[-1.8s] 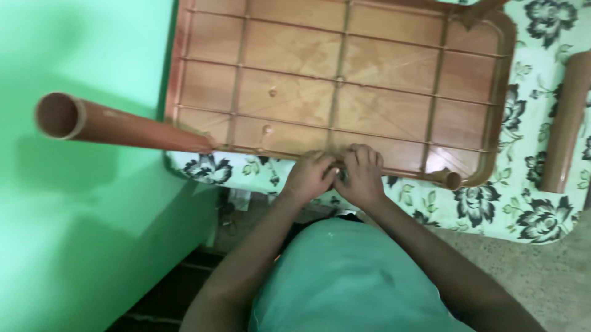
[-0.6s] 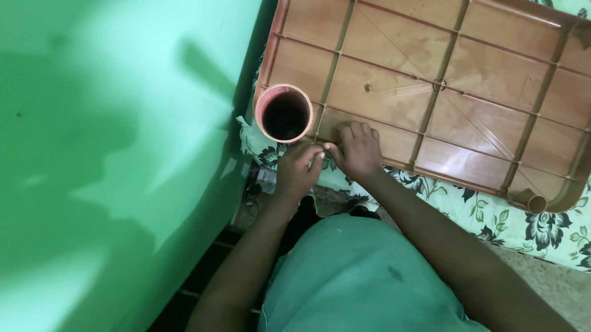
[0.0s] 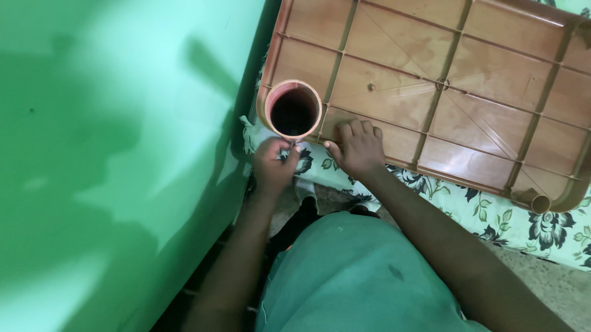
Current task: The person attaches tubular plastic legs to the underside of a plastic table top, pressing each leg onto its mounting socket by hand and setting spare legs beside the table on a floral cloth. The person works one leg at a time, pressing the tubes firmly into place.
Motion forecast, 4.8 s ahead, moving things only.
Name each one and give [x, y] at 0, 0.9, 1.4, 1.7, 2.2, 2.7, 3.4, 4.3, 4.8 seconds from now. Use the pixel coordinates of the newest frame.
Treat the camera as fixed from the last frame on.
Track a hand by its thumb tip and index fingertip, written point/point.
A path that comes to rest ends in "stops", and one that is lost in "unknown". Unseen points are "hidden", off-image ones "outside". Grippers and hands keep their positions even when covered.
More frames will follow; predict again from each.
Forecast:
brown tubular plastic table leg: [294, 113] [300, 110] [299, 104] [301, 104] stops
left hand: [298, 146]/[289, 148] [315, 142]/[311, 114] [313, 133]/[309, 110] [314, 132]/[309, 111] [321, 127]/[310, 109] [314, 142]/[302, 87] [320, 138]/[314, 108] [321, 134]/[308, 105] [318, 143]/[312, 98]
right hand: [327, 146]/[340, 128] [311, 156]/[320, 117] [310, 151]/[316, 114] [313, 144]/[317, 112] [316, 140]/[321, 115] stops

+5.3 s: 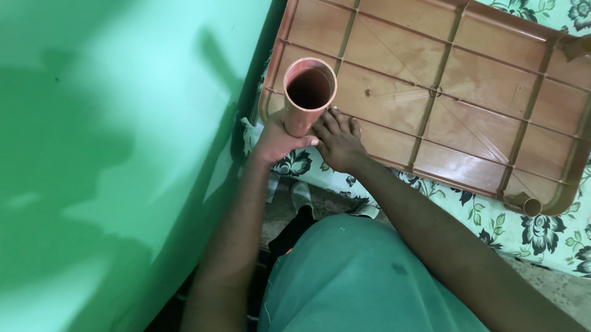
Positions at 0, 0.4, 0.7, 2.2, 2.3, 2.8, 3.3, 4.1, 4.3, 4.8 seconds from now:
left hand: [315, 143]/[312, 116] [319, 141]/[315, 118] [321, 136]/[311, 111] [318, 134]/[308, 115] [320, 131]/[310, 114] [320, 136]/[309, 108] [316, 142]/[313, 115] [323, 128]/[307, 106] [324, 124]/[305, 111] [315, 145]/[308, 103]

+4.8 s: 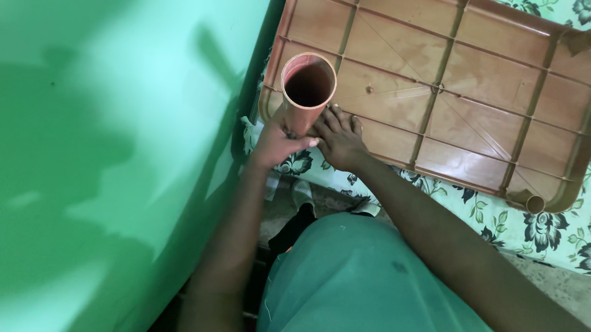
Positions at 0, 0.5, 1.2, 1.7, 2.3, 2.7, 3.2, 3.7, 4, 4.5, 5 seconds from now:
brown tubular plastic table leg: [306, 95] [303, 97] [308, 95] [306, 95] [311, 93] [307, 92] [306, 87] [308, 87] [310, 88] [307, 87] [304, 81]
left hand: [315, 144]/[308, 101] [311, 143]/[309, 121] [319, 130]/[308, 114] [317, 138]/[307, 112] [317, 141]/[311, 119] [320, 132]/[310, 115] [322, 125]/[308, 110] [310, 143]/[311, 118] [313, 140]/[310, 120] [318, 132]/[309, 115] [320, 126]/[306, 112]

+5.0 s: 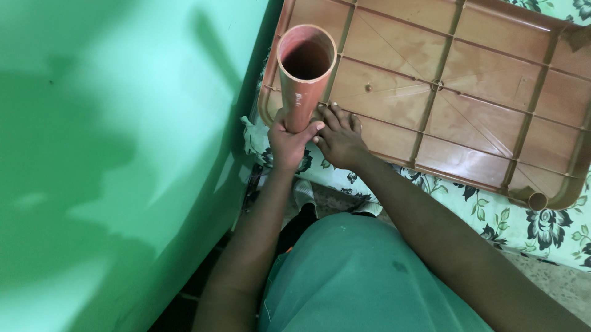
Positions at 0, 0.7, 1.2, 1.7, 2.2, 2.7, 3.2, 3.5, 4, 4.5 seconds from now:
brown tubular plastic table leg: [303, 80] [302, 78] [291, 72] [310, 66] [360, 62] [402, 61] [456, 78] [496, 89] [525, 104] [548, 120]
left hand: [319, 124]/[305, 111] [309, 137]/[305, 118] [311, 131]/[303, 118] [317, 128]/[309, 111] [339, 126]/[328, 105] [404, 136]/[394, 118] [455, 163]/[445, 145] [477, 174]/[467, 154] [484, 189]/[483, 167] [508, 195]/[498, 175]
right hand: [316, 140]/[316, 120] [314, 140]/[314, 118] [315, 140]/[314, 117] [316, 140]/[314, 117] [325, 146]/[324, 114] [378, 160]/[398, 119] [425, 170]/[440, 147] [445, 182]/[457, 162] [465, 193]/[476, 176] [482, 201]/[488, 190]

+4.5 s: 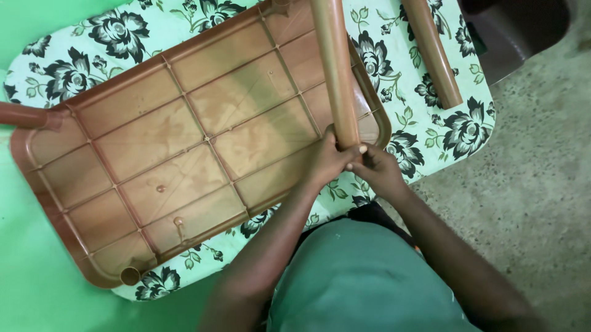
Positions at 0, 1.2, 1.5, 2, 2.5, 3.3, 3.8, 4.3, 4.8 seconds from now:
brown tubular plastic table leg: [337, 66] [381, 46] [381, 46] [392, 47] stops
left hand: [362, 148]/[348, 132] [408, 108]/[391, 106] [409, 105]/[388, 106] [419, 108]/[393, 109] [420, 111]/[389, 109] [413, 110]/[380, 106] [411, 105]/[379, 101] [413, 106]/[379, 103] [411, 104]/[371, 102]
right hand: [350, 166]/[349, 152] [402, 131]/[427, 85] [401, 133]/[424, 86] [405, 134]/[421, 87] [405, 135]/[417, 89] [407, 141]/[423, 87] [410, 136]/[421, 88] [408, 139]/[423, 87] [408, 137]/[429, 84]

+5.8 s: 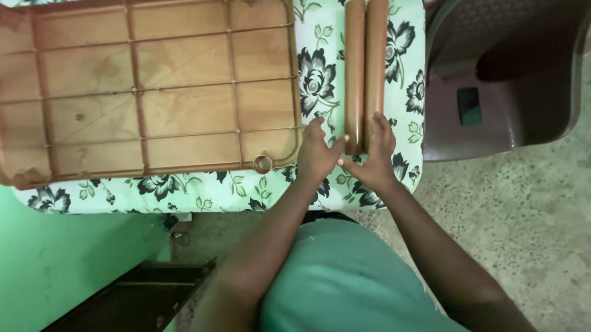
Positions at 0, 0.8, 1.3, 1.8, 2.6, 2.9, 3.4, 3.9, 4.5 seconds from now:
left hand: [346, 138]/[321, 118] [310, 128]/[297, 112] [287, 113]/[279, 100] [280, 88]/[271, 74] [268, 41]/[262, 28] [270, 37]/[261, 20] [271, 24]/outside [272, 21]/outside [273, 22]/outside
right hand: [339, 162]/[374, 117] [306, 146]/[332, 104] [278, 132]/[300, 89] [273, 103]/[288, 58] [266, 80]/[281, 35] [265, 75]/[283, 36] [263, 76]/[283, 41] [259, 70]/[282, 40] [258, 69]/[281, 37]

